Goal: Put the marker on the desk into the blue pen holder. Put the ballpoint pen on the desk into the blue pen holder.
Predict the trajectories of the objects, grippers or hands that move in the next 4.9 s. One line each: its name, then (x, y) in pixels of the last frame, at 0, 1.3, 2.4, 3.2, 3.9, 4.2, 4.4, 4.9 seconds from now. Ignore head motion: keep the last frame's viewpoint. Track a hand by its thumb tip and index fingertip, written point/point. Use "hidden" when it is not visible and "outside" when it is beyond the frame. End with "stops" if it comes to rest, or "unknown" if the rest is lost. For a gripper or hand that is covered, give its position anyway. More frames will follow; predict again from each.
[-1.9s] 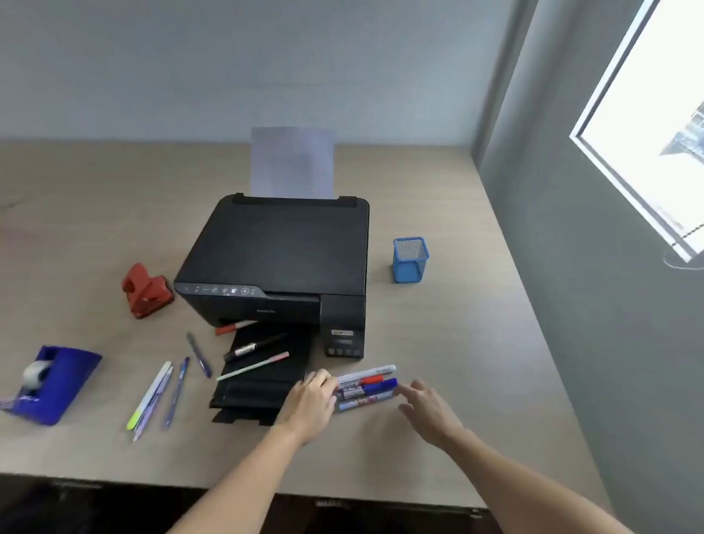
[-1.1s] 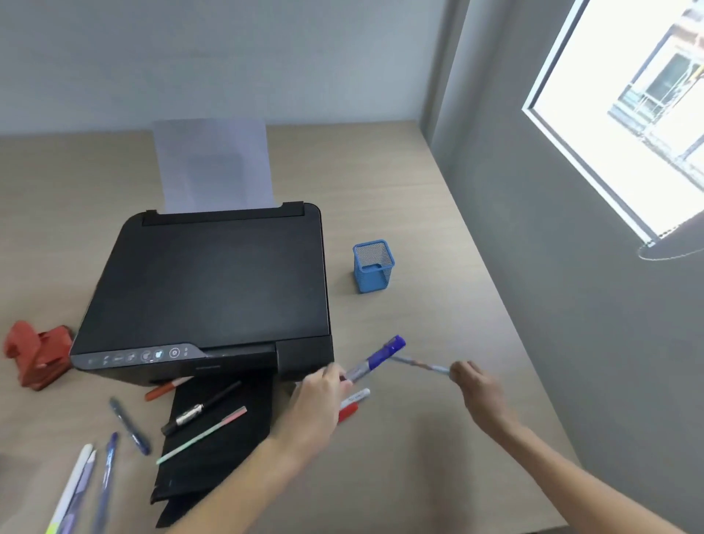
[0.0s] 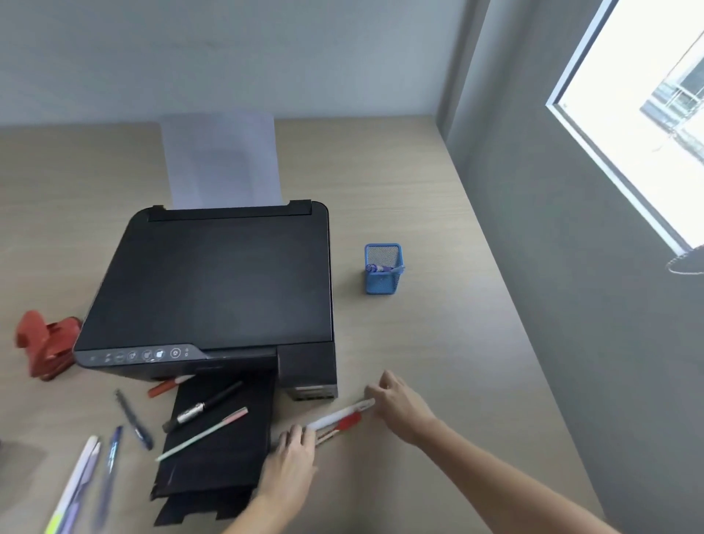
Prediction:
white marker: (339, 415) (388, 269) hidden hidden hidden hidden hidden hidden
red-capped marker: (336, 429) (372, 264) (372, 264) (372, 264) hidden hidden hidden hidden
pale pen with orange-red cap: (169, 385) hidden (184, 385) (194, 351) (385, 260) (376, 259) stops
black and silver pen: (201, 407) hidden (205, 400) (182, 333) (328, 269) (362, 254) stops
thin green pen with pink cap: (202, 434) (202, 434) (207, 442) (356, 289) hidden hidden hidden (353, 272)
left hand: (318, 530)/(310, 473) (353, 255)/(351, 254) (193, 414)/(191, 385) (158, 357)/(165, 364) (382, 262)/(375, 262) (362, 235)/(358, 220) (243, 241)/(249, 225) (39, 468)/(47, 470)
right hand: (380, 408)/(370, 395) (406, 273)/(414, 284) (232, 432)/(237, 417) (397, 309)/(390, 317) (411, 261)/(403, 263) (394, 237)/(392, 225) (315, 230)/(307, 220) (49, 420)/(54, 422)

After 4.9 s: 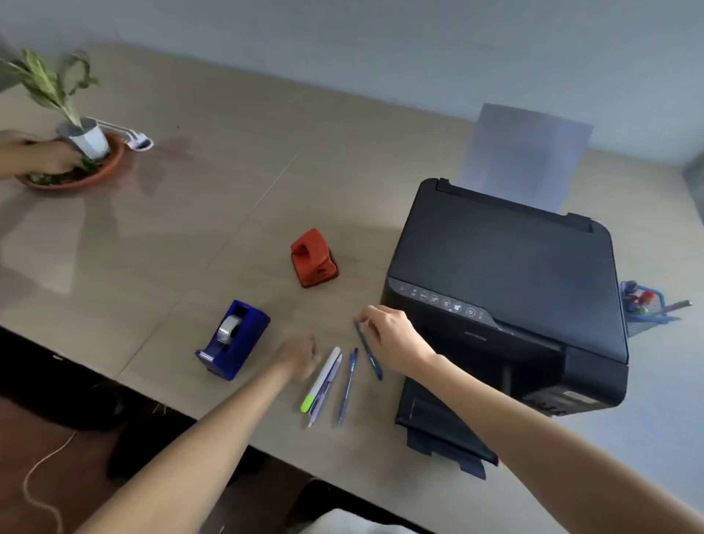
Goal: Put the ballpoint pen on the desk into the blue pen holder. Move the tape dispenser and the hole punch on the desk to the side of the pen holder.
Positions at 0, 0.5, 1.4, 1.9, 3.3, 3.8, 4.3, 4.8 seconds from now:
white-green highlighter and purple pen bunch: (322, 384) (332, 380) (290, 373) (376, 277) (631, 301) stops
blue ballpoint pen: (348, 385) (348, 385) (353, 356) (488, 278) hidden hidden hidden hidden
gray-blue ballpoint pen: (368, 350) (358, 328) (356, 359) (479, 288) hidden hidden hidden hidden
blue tape dispenser: (233, 339) (233, 339) (233, 339) (233, 339) (233, 339) (233, 339) (233, 339) (246, 328)
left hand: (315, 354)/(313, 357) (326, 372)/(319, 367) (291, 367)/(297, 369) (392, 270)/(403, 279) (653, 270)/(646, 285) (646, 254)/(665, 286) (578, 180)/(570, 187) (252, 343)/(216, 323)
right hand: (367, 323)/(364, 326) (368, 336)/(367, 332) (358, 359)/(366, 362) (480, 286)/(477, 309) (684, 295)/(669, 285) outside/(691, 288) (650, 192)/(627, 182) (336, 237)/(338, 234)

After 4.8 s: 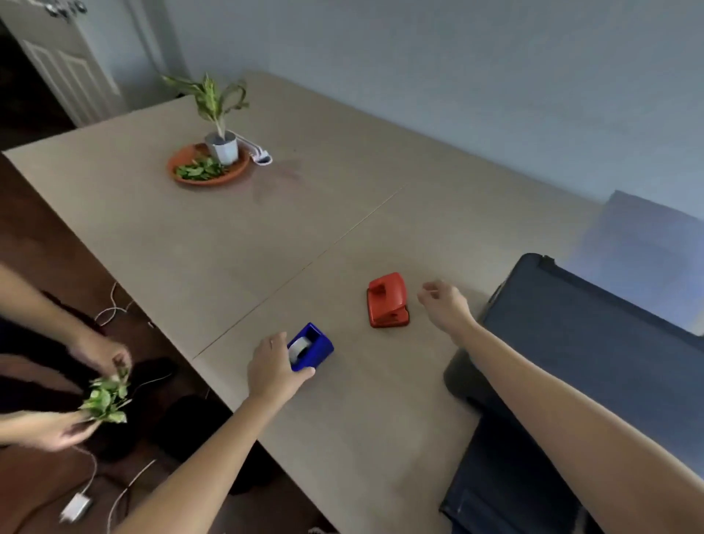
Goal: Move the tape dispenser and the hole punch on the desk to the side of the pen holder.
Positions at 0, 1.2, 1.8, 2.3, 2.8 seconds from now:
blue tape dispenser: (307, 349) (564, 343) outside outside outside
red hole punch: (387, 301) (683, 286) outside outside outside
left hand: (315, 371)/(288, 340) (570, 356)/(535, 339) outside outside outside
right hand: (421, 291)/(422, 287) outside outside outside outside

